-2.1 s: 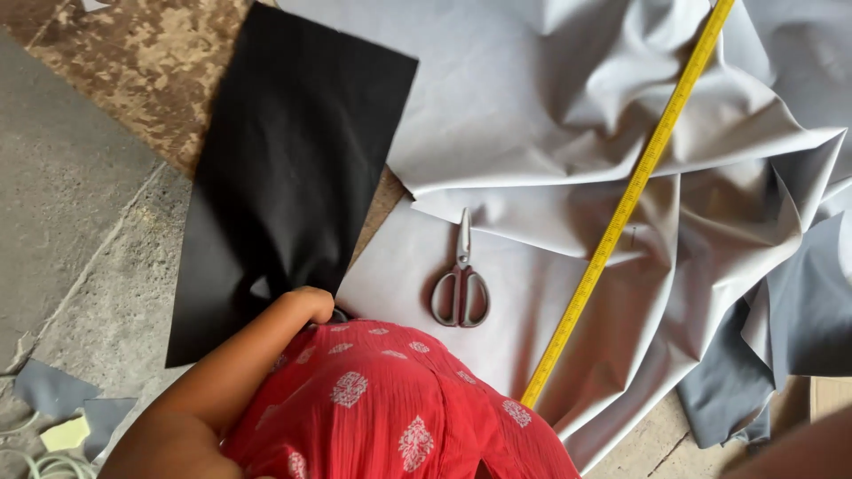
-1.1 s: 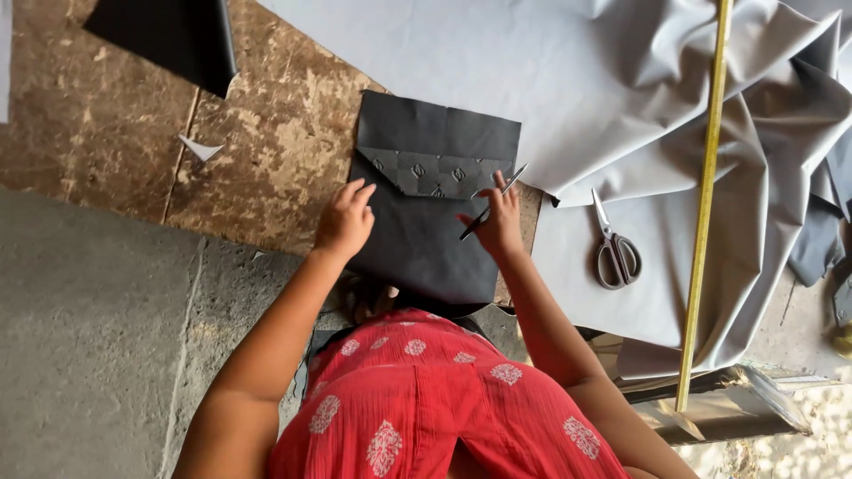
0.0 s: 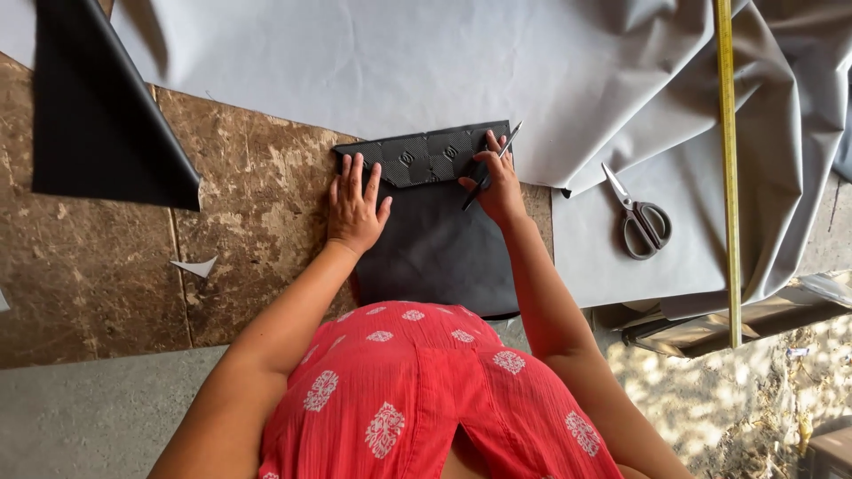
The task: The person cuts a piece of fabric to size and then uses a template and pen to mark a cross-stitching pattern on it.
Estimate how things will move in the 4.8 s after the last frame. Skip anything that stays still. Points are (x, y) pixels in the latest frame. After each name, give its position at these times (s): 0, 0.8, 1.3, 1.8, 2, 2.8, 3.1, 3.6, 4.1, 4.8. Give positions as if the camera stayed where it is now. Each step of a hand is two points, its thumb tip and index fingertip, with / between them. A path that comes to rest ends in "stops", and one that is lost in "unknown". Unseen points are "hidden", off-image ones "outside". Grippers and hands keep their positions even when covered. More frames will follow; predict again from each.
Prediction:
black and silver pen: (491, 166) (490, 164) (492, 163) (494, 162) (495, 161) (397, 187) (407, 218) (453, 211) (384, 175) (437, 193)
left hand: (391, 197)/(380, 165) (392, 196)/(378, 162) (393, 197)/(380, 163) (392, 193)/(383, 163) (388, 166)/(381, 162) (388, 167)/(416, 138) (389, 167)/(413, 135) (388, 164)/(407, 134) (391, 155)/(402, 131) (389, 158)/(399, 130)
right hand: (457, 179)/(475, 160) (455, 177)/(475, 157) (456, 178)/(477, 157) (458, 177)/(478, 156) (459, 175)/(480, 155) (384, 184)/(372, 180) (390, 210)/(383, 213) (434, 186)/(425, 179) (368, 163)/(362, 169) (428, 189)/(417, 194)

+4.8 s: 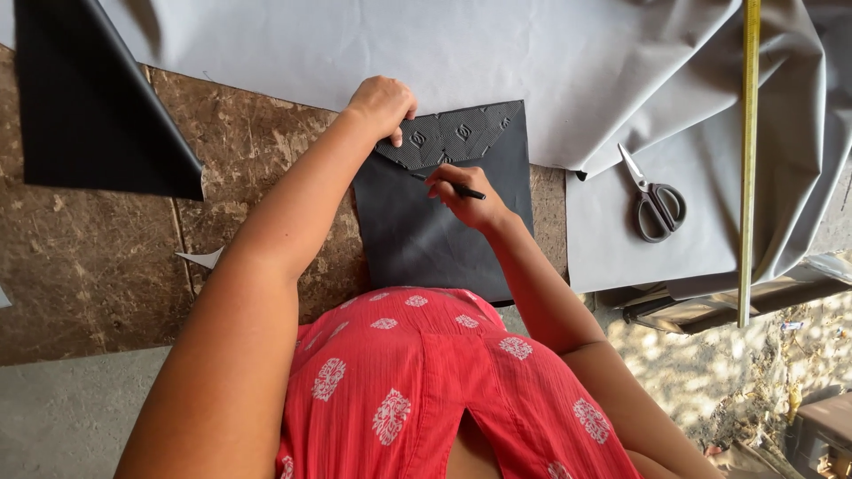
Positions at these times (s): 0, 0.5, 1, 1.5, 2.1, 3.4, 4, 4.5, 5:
black and silver pen: (450, 188) (553, 155) (462, 172) (566, 139) (530, 148) (531, 162) stops
left hand: (397, 147)/(406, 117) (398, 144)/(406, 116) (397, 145)/(408, 116) (396, 145)/(408, 118) (395, 140)/(403, 117) (375, 188)/(379, 178) (374, 184)/(379, 175) (374, 184)/(379, 176) (460, 185)/(463, 157)
right hand: (442, 183)/(429, 188) (540, 155)/(522, 155) (455, 171)/(440, 179) (556, 140)/(536, 141) (522, 138)/(507, 141) (504, 166)/(513, 154) stops

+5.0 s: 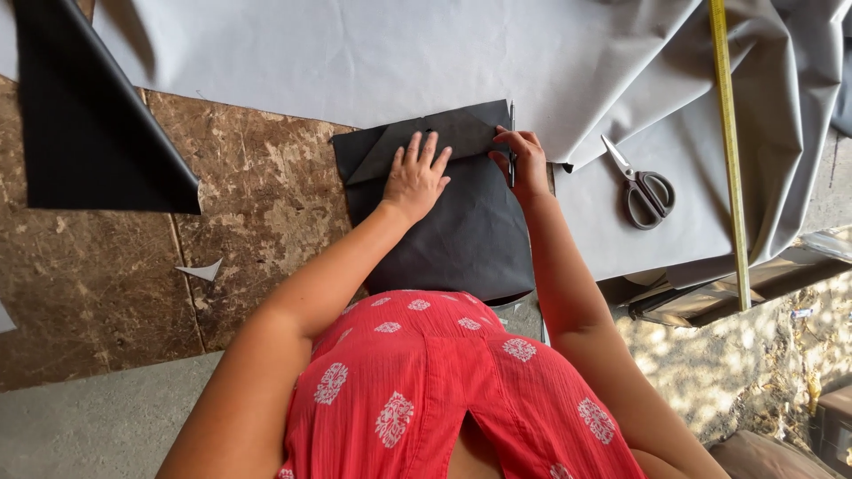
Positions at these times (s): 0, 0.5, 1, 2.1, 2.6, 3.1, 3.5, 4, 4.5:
dark embossed trapezoid template: (426, 137) (429, 139) (425, 140) (427, 139) (444, 200) (435, 193) (436, 191) stops
black and silver pen: (513, 146) (419, 106) (392, 93) (553, 147) (520, 212) (498, 193) stops
left hand: (446, 179)/(447, 151) (452, 183)/(438, 169) (447, 187)/(439, 170) (403, 167)/(399, 122) (392, 227)/(397, 217) (391, 218)/(390, 201) (391, 219)/(388, 200) (390, 218)/(388, 198) (412, 190)/(406, 190)
right hand: (490, 152)/(493, 139) (391, 128)/(392, 122) (379, 110)/(382, 114) (545, 133)/(540, 134) (481, 227)/(507, 203) (466, 211)/(485, 190) (464, 206)/(482, 189) stops

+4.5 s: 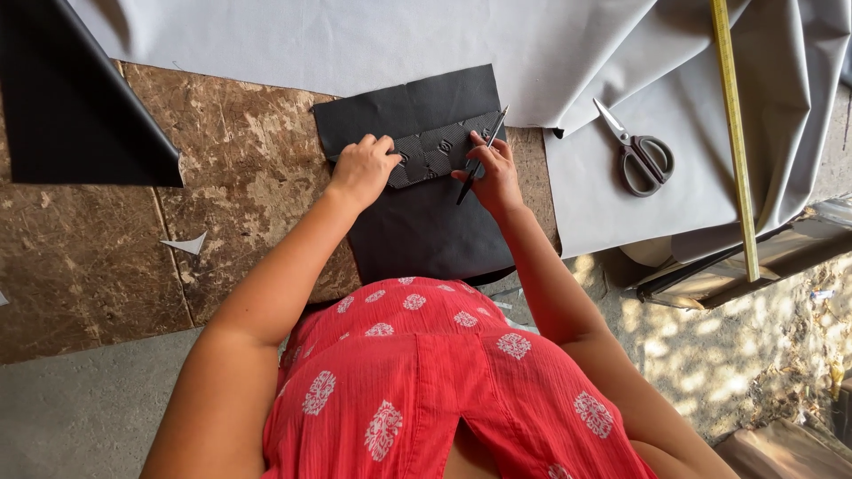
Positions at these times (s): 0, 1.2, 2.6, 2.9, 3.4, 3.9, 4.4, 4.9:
dark embossed trapezoid template: (421, 157) (419, 153) (429, 160) (426, 200) (417, 176) (413, 167) stops
black and silver pen: (482, 156) (429, 191) (488, 124) (493, 194) (485, 174) (483, 163) stops
left hand: (396, 162)/(390, 163) (390, 141)/(417, 142) (382, 190)/(405, 154) (389, 229)/(407, 215) (358, 214)/(365, 205) (355, 206)/(361, 195) stops
right hand: (449, 172)/(470, 155) (420, 189)/(412, 191) (464, 157)/(472, 124) (471, 216)/(475, 196) (472, 183)/(468, 176) (468, 173)/(466, 166) stops

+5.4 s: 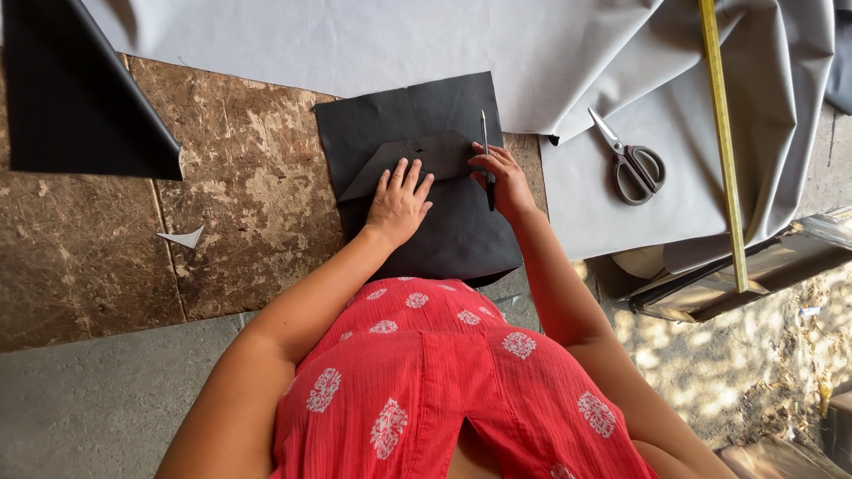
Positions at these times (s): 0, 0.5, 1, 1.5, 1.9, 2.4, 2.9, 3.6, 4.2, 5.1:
black rectangular fabric piece: (438, 194) (438, 194) (438, 194) (438, 194) (415, 143) (418, 132) (383, 116) (355, 135) stops
dark embossed trapezoid template: (417, 157) (416, 151) (418, 160) (409, 149) (413, 185) (418, 190) (385, 163) (380, 138) (378, 134) (387, 131)
black and silver pen: (487, 160) (505, 128) (421, 137) (415, 106) (470, 178) (471, 205) (457, 170) (447, 145) (445, 144) (451, 135)
left hand: (429, 203)/(430, 178) (431, 198)/(430, 174) (434, 199)/(434, 176) (433, 188)/(430, 172) (370, 112)/(362, 92) (366, 33)/(353, 22) (314, 12)/outside (362, 174)/(355, 146) (356, 171)/(354, 144) (361, 137)/(361, 135)
right hand: (470, 170)/(469, 159) (485, 116)/(472, 125) (396, 133)/(392, 149) (391, 103)/(392, 116) (451, 201)/(457, 179) (462, 211)/(462, 210) (436, 190)/(441, 171) (420, 155)/(434, 144) (420, 153)/(432, 143) (423, 139)/(431, 126)

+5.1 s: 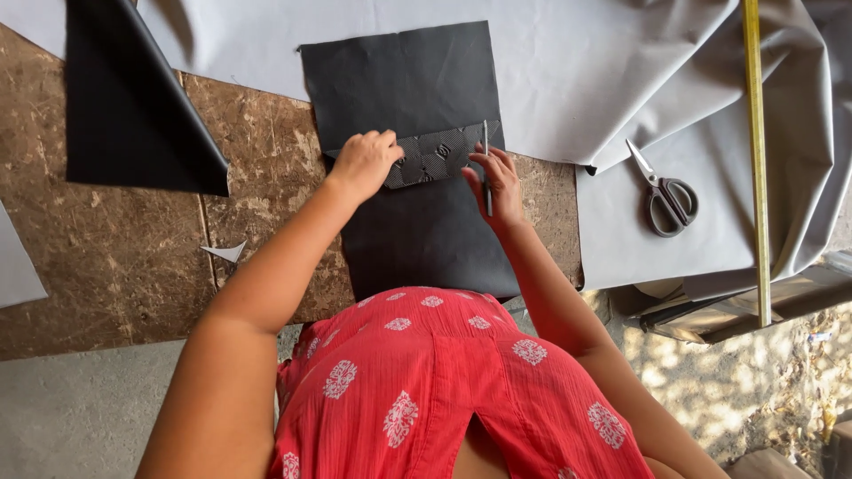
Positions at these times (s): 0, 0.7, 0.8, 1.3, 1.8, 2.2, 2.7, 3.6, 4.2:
dark embossed trapezoid template: (421, 157) (430, 155) (429, 154) (422, 157) (426, 153) (424, 156) (411, 155) (415, 194) (416, 168)
black and silver pen: (487, 169) (369, 182) (381, 189) (427, 198) (525, 143) (482, 180) (486, 126) (506, 195) (507, 169)
left hand: (395, 162)/(395, 160) (381, 155)/(406, 151) (381, 157)/(405, 151) (412, 152)/(406, 149) (416, 153)/(397, 148) (404, 148)/(404, 149) (357, 188)/(368, 148) (352, 229)/(349, 211) (351, 203)/(353, 195)
right hand: (459, 171)/(468, 159) (352, 182)/(344, 178) (371, 190)/(363, 187) (419, 192)/(407, 192) (514, 139)/(502, 134) (477, 173)/(473, 171) (478, 161)/(476, 131) (477, 209)/(490, 198) (482, 177)/(492, 172)

